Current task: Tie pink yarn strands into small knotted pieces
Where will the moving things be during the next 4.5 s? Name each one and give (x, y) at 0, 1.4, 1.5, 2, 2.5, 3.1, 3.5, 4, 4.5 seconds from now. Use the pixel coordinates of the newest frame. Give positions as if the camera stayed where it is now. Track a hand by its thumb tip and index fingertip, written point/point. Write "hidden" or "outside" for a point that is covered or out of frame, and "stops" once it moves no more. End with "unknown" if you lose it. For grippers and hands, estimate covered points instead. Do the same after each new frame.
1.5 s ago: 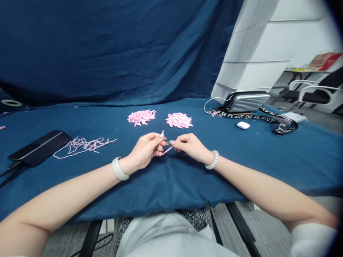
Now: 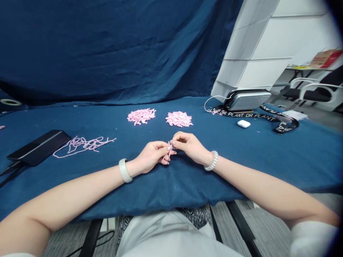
right hand: (170, 143)/(174, 145) (169, 143)/(173, 148) (169, 142)/(173, 148) (170, 141)/(170, 145) (168, 142)/(171, 146) (169, 141)/(173, 145) (169, 142)/(171, 145) (169, 150)/(162, 148) (169, 144)/(170, 147)

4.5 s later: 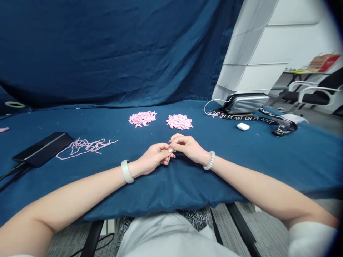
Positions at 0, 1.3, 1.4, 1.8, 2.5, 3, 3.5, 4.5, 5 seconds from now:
left hand: (175, 151)/(172, 153) (172, 156)/(173, 158) (173, 158)/(173, 161) (171, 151)/(174, 148) (172, 144)/(172, 146) (174, 153)/(172, 156) (174, 155)/(169, 155) (170, 146)/(168, 146) (170, 146)/(167, 147)
right hand: (170, 147)/(171, 149) (173, 140)/(177, 145) (172, 142)/(175, 148) (170, 143)/(173, 147) (172, 142)/(173, 145) (169, 147)/(171, 149) (169, 143)/(173, 151) (171, 143)/(173, 149) (172, 148)/(170, 152)

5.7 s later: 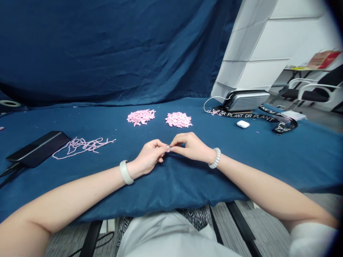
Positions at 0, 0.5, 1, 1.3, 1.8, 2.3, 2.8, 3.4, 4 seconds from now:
left hand: (170, 147)/(165, 150) (173, 150)/(169, 153) (168, 145)/(166, 146) (167, 144)/(166, 145) (164, 145)/(166, 143) (167, 144)/(169, 142) (170, 145)/(171, 146) (167, 142)/(165, 143) (169, 142)/(169, 147)

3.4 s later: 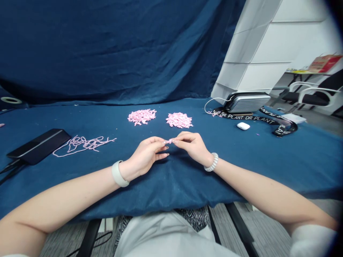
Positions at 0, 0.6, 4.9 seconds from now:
tangle of loose pink yarn strands: (84, 144) (84, 144) (91, 141)
left hand: (168, 142)/(166, 143) (170, 142)/(169, 147) (122, 114)/(119, 114)
right hand: (173, 142)/(172, 144) (171, 145)/(170, 146) (112, 129)/(117, 128)

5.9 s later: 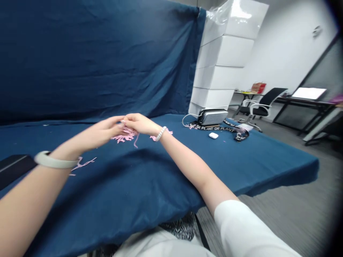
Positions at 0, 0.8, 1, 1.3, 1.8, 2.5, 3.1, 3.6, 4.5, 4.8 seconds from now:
long pink yarn strand: (135, 137) (159, 157) (159, 157) (159, 156) (160, 156) (160, 159) stops
right hand: (121, 122)/(126, 128) (158, 154)/(160, 157) (159, 156)/(161, 159) (161, 155)/(161, 159) (162, 157)/(162, 159) (157, 169)/(158, 164) stops

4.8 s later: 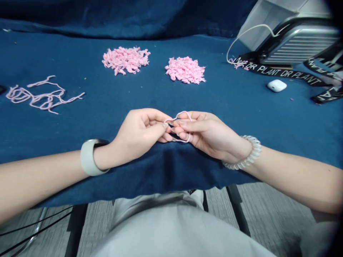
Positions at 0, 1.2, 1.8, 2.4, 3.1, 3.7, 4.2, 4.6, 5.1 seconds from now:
long pink yarn strand: (182, 112) (181, 110) (179, 110) (178, 117) (178, 116) (179, 118) (178, 122) stops
left hand: (171, 127)/(174, 124) (172, 133)/(175, 122) (174, 132)/(173, 119) (173, 140)/(176, 121) (169, 138)/(173, 120) (175, 139)/(174, 121) (174, 141)/(172, 122) (173, 141)/(172, 122) (170, 139)/(173, 120)
right hand: (176, 125)/(181, 122) (177, 129)/(178, 116) (177, 130)/(176, 113) (177, 138)/(173, 119) (176, 138)/(172, 117) (178, 135)/(172, 118) (175, 137)/(169, 117) stops

